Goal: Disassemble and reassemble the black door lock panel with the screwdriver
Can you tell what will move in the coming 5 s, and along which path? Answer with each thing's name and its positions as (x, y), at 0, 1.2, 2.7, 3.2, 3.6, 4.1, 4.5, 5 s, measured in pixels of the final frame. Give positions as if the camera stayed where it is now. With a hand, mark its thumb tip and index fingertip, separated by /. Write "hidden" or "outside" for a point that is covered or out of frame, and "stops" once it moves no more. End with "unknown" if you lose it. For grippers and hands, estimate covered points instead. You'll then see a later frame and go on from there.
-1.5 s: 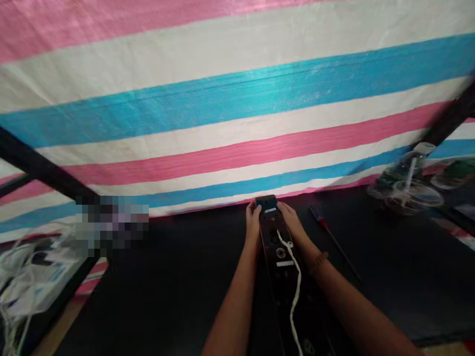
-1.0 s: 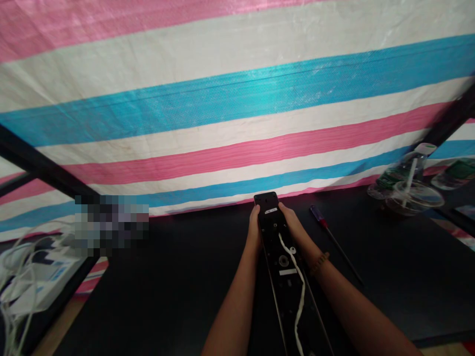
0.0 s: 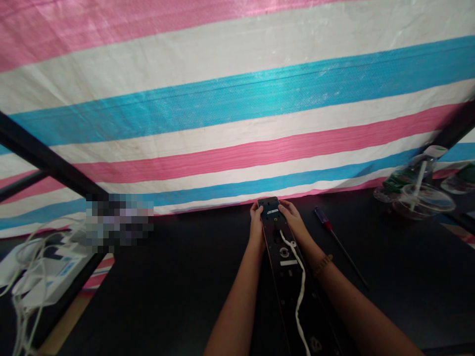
black door lock panel with white cable: (289, 266) (290, 270) (289, 268) (288, 261) (288, 260) (288, 261) (289, 268) (292, 277)

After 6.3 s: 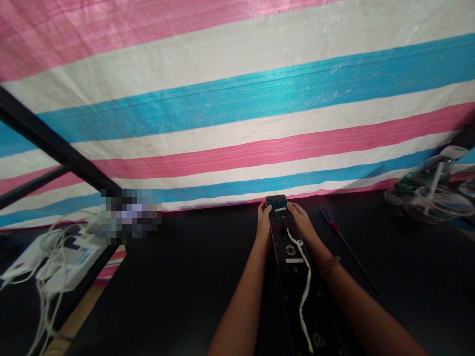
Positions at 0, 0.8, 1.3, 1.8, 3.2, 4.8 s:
black door lock panel with white cable: (295, 264) (293, 258) (293, 261) (296, 268) (298, 278) (297, 278)
left hand: (270, 205)/(268, 201) (269, 207)/(268, 202) (268, 207)/(268, 202) (269, 205)/(267, 201) (267, 202)/(283, 203) (261, 203)/(294, 204)
right hand: (288, 204)/(284, 205) (287, 206)/(286, 205) (289, 205)/(286, 208) (290, 204)/(287, 216) (291, 204)/(288, 215) unknown

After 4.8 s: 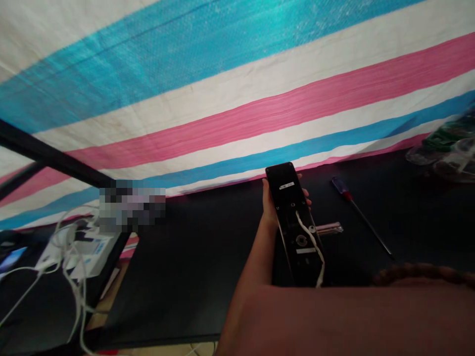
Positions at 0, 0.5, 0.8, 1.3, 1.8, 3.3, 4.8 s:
black door lock panel with white cable: (305, 251) (303, 251) (304, 253) (303, 250) (302, 251) (300, 242) (301, 250)
left hand: (262, 179)/(299, 176) (261, 180)/(299, 177) (260, 180)/(299, 177) (259, 178)/(284, 174) (262, 178)/(283, 175) (264, 178)/(265, 176) (259, 177)/(272, 170)

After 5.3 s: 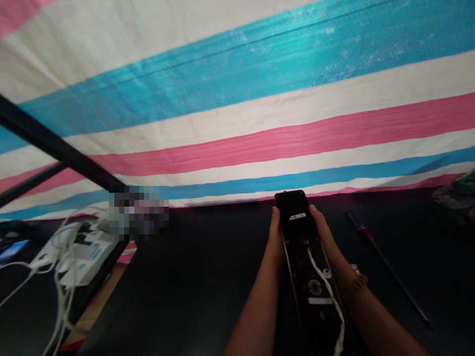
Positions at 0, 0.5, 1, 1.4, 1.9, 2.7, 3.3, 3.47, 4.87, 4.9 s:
black door lock panel with white cable: (320, 301) (318, 300) (312, 279) (309, 275) (306, 268) (305, 269) (311, 279) (307, 278) stops
left hand: (274, 203)/(295, 199) (274, 203)/(298, 202) (277, 201)/(289, 201) (280, 202)/(278, 199) (278, 206)/(280, 205) (279, 208)/(278, 202) (279, 207)/(276, 198) stops

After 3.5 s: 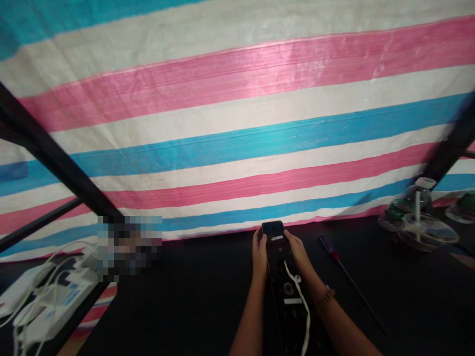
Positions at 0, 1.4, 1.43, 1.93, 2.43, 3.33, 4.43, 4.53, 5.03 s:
black door lock panel with white cable: (292, 302) (291, 298) (292, 299) (296, 311) (295, 306) (289, 288) (295, 305) stops
right hand: (285, 230)/(280, 237) (284, 229)/(279, 236) (284, 229)/(279, 236) (287, 229)/(279, 234) (286, 229)/(280, 233) (282, 231)/(280, 227) (286, 228)/(277, 230) stops

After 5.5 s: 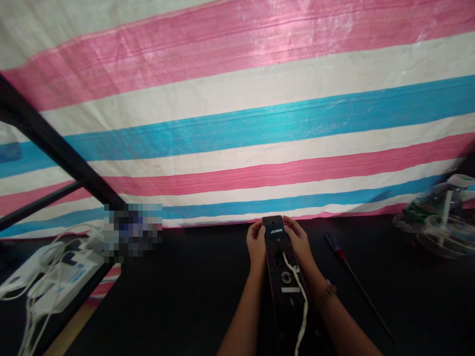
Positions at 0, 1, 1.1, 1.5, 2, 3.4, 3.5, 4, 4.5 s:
black door lock panel with white cable: (290, 292) (292, 300) (292, 300) (295, 309) (293, 302) (292, 299) (290, 299) (292, 304) (293, 309)
left hand: (264, 226)/(262, 224) (266, 226)/(263, 219) (267, 225)/(263, 219) (266, 228)/(274, 227) unknown
right hand: (284, 225)/(283, 219) (287, 222)/(279, 222) (287, 222)/(278, 223) (289, 223)/(279, 221) (285, 224)/(278, 227) (288, 222)/(283, 224) (288, 222)/(281, 226) (289, 222)/(283, 226) (289, 223)/(284, 230)

